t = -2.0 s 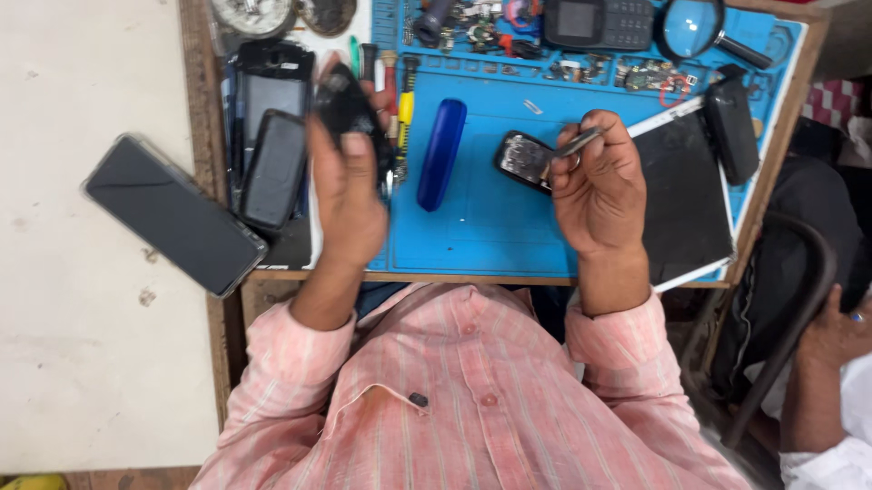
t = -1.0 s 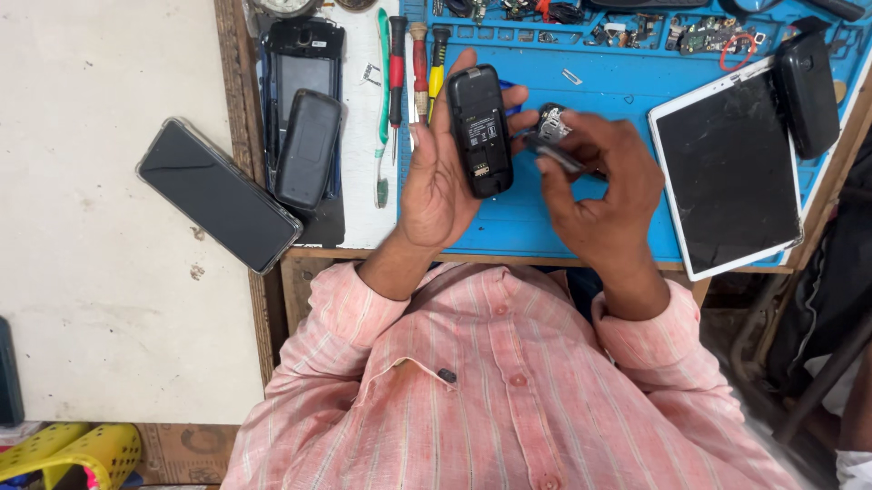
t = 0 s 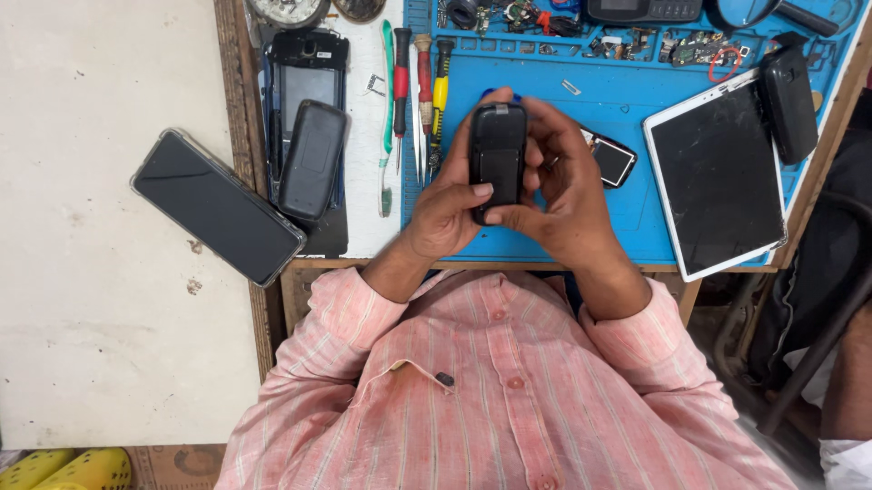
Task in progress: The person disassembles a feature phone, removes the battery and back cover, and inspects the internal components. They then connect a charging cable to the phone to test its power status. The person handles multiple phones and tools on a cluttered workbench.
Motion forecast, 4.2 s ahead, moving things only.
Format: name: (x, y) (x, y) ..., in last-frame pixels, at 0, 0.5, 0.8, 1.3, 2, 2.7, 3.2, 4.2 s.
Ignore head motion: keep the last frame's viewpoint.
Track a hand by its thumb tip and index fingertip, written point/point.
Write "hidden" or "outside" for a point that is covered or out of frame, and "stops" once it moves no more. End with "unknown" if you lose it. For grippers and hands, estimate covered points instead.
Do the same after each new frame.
black feature phone: (497, 159) (490, 151) (490, 148) (503, 156) (509, 147) (494, 157) outside hidden
left hand: (483, 189)/(495, 89) (441, 188)/(484, 80) (458, 177)/(469, 80) (514, 176)/(511, 169) (522, 167)/(517, 154) (510, 175)/(509, 144) outside unknown
right hand: (490, 216)/(531, 114) (523, 184)/(543, 127) (489, 205)/(519, 171) (546, 183)/(553, 152) outside outside unknown

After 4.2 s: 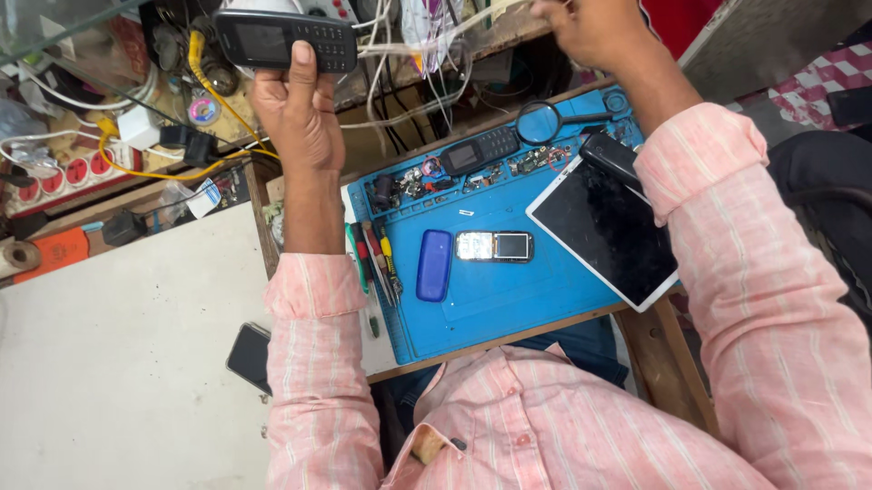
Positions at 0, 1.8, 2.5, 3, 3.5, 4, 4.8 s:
black feature phone: (286, 42) (334, 158) (389, 279) (406, 279) stops
white charging cable: (456, 33) (548, 86) (443, 119) (442, 117) (443, 116) (499, 85) hidden
left hand: (298, 50)/(293, 36) (348, 164)/(339, 156) (405, 289)/(398, 281) (419, 290)/(412, 279) stops
right hand: (532, 11)/(537, 4) (611, 36)/(616, 33) (461, 92)/(453, 95) (440, 102)/(456, 100) (442, 97)/(449, 79) (501, 114)/(498, 109) unknown

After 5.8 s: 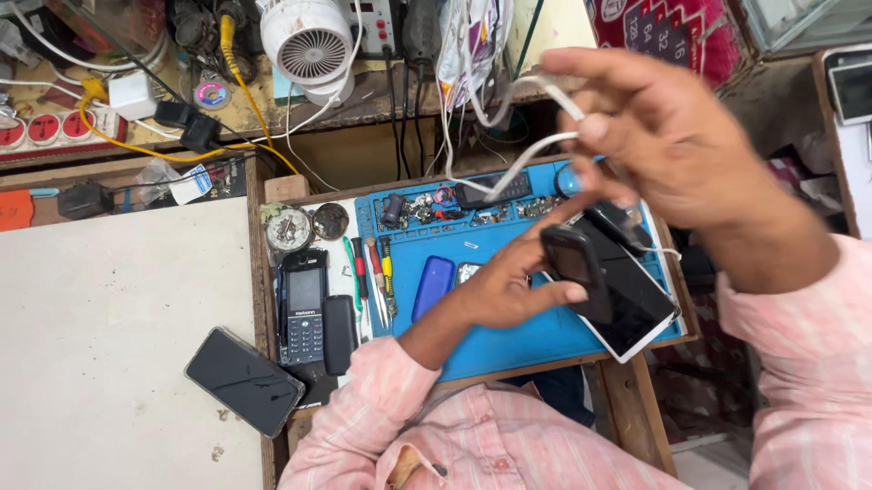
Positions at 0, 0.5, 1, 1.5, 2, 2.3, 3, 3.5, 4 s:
black feature phone: (578, 271) (507, 256) (439, 266) (425, 271) (419, 279) (406, 334) (414, 270) (413, 269) (432, 300)
white charging cable: (518, 166) (450, 170) (468, 246) (468, 254) (462, 260) (445, 312) (456, 252) (459, 253) (438, 259)
left hand: (573, 295)/(587, 251) (520, 276)/(514, 247) (455, 275)/(447, 259) (440, 280)/(433, 267) (434, 292)/(429, 279) (419, 348)/(421, 343) (413, 272)/(387, 243) (412, 271)/(389, 243) (424, 310)/(426, 282)
right hand: (594, 122)/(562, 61) (492, 179)/(459, 111) (655, 195)/(644, 183) (683, 249)/(682, 234) (677, 251)/(688, 244) (770, 280)/(755, 264) (466, 301)/(473, 283) (462, 284)/(463, 270) (486, 280)/(492, 276)

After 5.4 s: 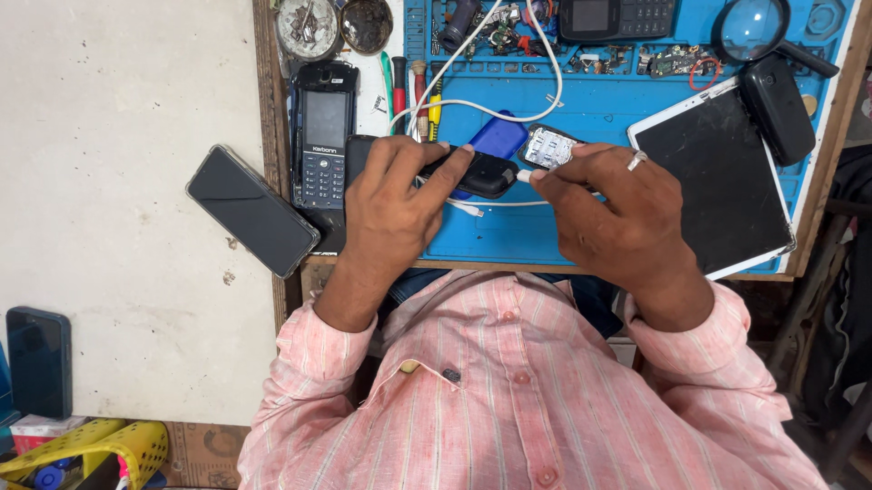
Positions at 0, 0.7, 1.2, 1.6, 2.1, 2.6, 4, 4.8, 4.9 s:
black feature phone: (470, 171) (479, 179) (479, 190) (483, 189) (480, 186) (482, 190) (490, 158) (496, 138) (496, 139)
white charging cable: (501, 116) (493, 117) (492, 114) (494, 111) (499, 117) (504, 115) (548, 31) (557, 39) (560, 38)
left hand: (437, 189)/(467, 149) (460, 192)/(487, 153) (479, 206)/(481, 177) (483, 206)/(488, 187) (477, 200)/(476, 184) (477, 202)/(467, 178) (492, 163)/(497, 138) (493, 139)/(488, 136) (494, 141)/(488, 140)
right hand: (551, 179)/(538, 181) (501, 194)/(511, 173) (508, 204)/(521, 172) (508, 201)/(525, 186) (510, 204)/(527, 169) (505, 194)/(520, 175) (522, 141)/(529, 122) (515, 160)/(515, 133) (514, 161)/(515, 133)

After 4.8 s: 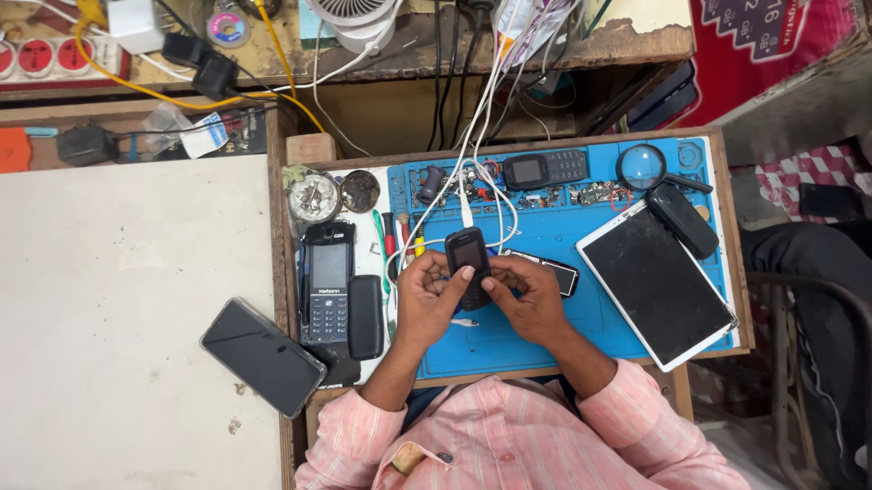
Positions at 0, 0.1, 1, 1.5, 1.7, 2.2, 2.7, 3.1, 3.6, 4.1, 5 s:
black feature phone: (469, 268) (469, 269) (466, 263) (469, 266) (472, 262) (467, 266) (501, 289) stops
white charging cable: (499, 201) (501, 201) (503, 189) (506, 188) (509, 187) (506, 194) (524, 212) (529, 210) stops
left hand: (467, 269)/(463, 268) (468, 271)/(463, 270) (469, 269)/(460, 262) (475, 269)/(461, 264) (475, 269)/(463, 262) (471, 271)/(461, 264) (503, 299)/(493, 276) stops
right hand: (486, 283)/(482, 263) (485, 283)/(483, 263) (488, 287)/(485, 258) (493, 290)/(489, 260) (492, 288)/(491, 257) (492, 296)/(490, 263) (540, 258)/(534, 251) (539, 260)/(530, 261) stops

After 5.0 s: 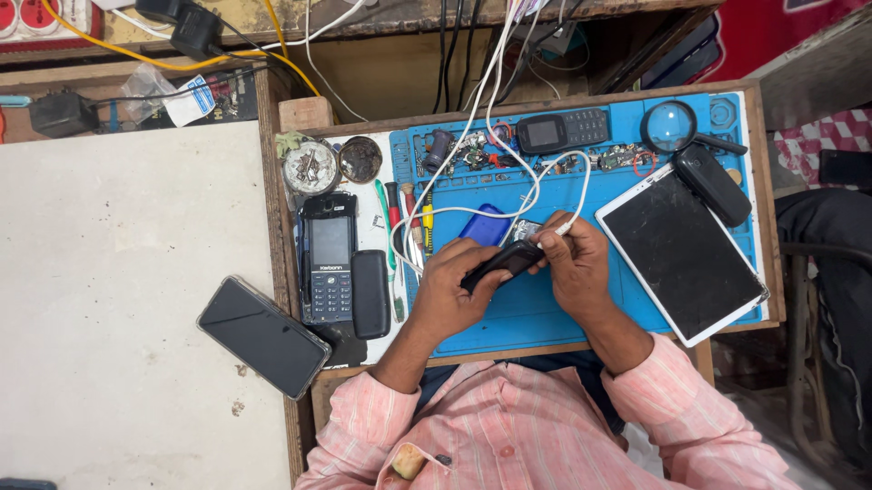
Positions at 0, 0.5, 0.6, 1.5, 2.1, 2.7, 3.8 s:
white charging cable: (537, 182) (538, 178) (539, 178) (541, 185) (539, 186) (524, 169) (515, 172)
left hand: (509, 274)/(500, 252) (509, 268)/(501, 249) (507, 269)/(500, 249) (508, 270)/(503, 248) (503, 267)/(498, 247) (492, 252)/(482, 232) (505, 265)/(488, 250)
right hand: (547, 234)/(539, 241) (548, 227)/(540, 236) (549, 228)/(538, 236) (555, 227)/(553, 234) (548, 230)/(545, 234) (512, 260)/(507, 238) (522, 275)/(513, 257)

